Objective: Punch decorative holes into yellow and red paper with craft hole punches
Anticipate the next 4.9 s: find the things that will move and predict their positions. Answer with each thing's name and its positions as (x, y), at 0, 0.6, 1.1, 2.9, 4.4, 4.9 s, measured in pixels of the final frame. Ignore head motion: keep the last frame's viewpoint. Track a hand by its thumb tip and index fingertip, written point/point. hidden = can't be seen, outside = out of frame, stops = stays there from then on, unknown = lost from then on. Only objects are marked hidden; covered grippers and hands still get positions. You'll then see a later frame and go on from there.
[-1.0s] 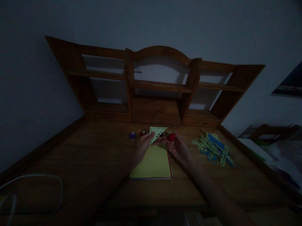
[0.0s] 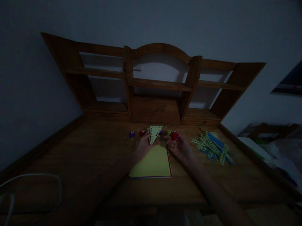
punched yellow paper: (155, 133) (154, 132) (159, 134) (156, 138) (155, 141) (159, 145)
red craft punch: (174, 136) (180, 134) (180, 134) (174, 136) (177, 157) hidden
left hand: (153, 134)/(156, 132) (156, 135)/(157, 132) (159, 136)/(159, 135) unknown
right hand: (177, 131)/(171, 135) (184, 128)/(175, 135) (184, 129)/(178, 133) (177, 130)/(171, 136) (178, 157)/(175, 156) (184, 156)/(179, 155)

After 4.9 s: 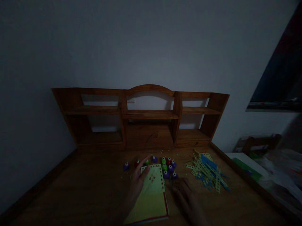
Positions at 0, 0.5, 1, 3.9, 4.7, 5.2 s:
punched yellow paper: (153, 178) (160, 192) (165, 200) (207, 168) stops
green craft punch: (146, 162) (146, 162) (146, 162) (146, 162) (147, 160) (146, 156)
left hand: (149, 167)/(150, 158) (159, 184)/(155, 171) (160, 193)/(162, 191) (130, 160)/(130, 158) (137, 164)/(138, 160) (137, 162)/(137, 158)
right hand: (178, 190)/(174, 188) (169, 196)/(172, 207) (178, 192)/(177, 201) (146, 156)/(143, 154) (146, 162)/(144, 158) unknown

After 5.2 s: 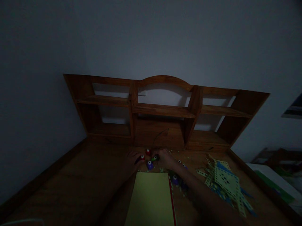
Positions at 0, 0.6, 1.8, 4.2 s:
left hand: (144, 160)/(145, 156) (136, 159)/(136, 155) (141, 159)/(146, 152) (137, 159)/(145, 153)

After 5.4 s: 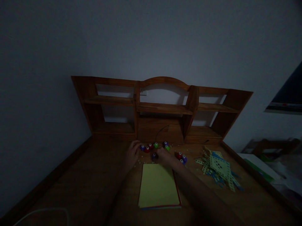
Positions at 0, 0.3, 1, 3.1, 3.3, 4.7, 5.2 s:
purple craft punch: (156, 153) (156, 152) (146, 142) stops
red craft punch: (179, 156) (179, 156) (179, 156) hidden hidden (134, 146) (136, 147)
left hand: (138, 149)/(144, 144) (133, 147)/(139, 142) (134, 151)/(139, 145) (135, 151)/(141, 146) (135, 151)/(141, 145) (137, 147)/(136, 145) unknown

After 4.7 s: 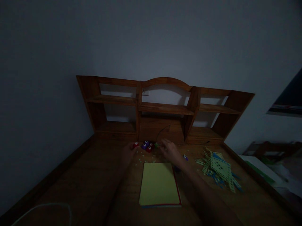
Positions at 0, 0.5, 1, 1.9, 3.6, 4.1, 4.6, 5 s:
purple craft punch: (178, 168) (178, 168) (178, 168) (178, 166) (162, 148) (161, 147) stops
right hand: (160, 147)/(158, 144) (175, 152)/(173, 151) (179, 165)/(178, 163) (181, 167)/(179, 163) (164, 149)/(163, 147) unknown

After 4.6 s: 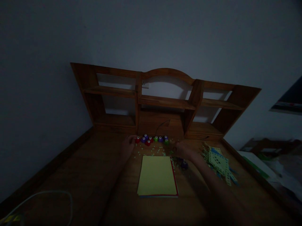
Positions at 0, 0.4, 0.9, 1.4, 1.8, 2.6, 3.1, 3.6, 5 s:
green craft punch: (173, 152) (174, 151) (163, 142) (155, 143) stops
purple craft punch: hidden hidden (181, 157) hidden hidden (181, 157) (165, 141) (160, 143) (160, 143)

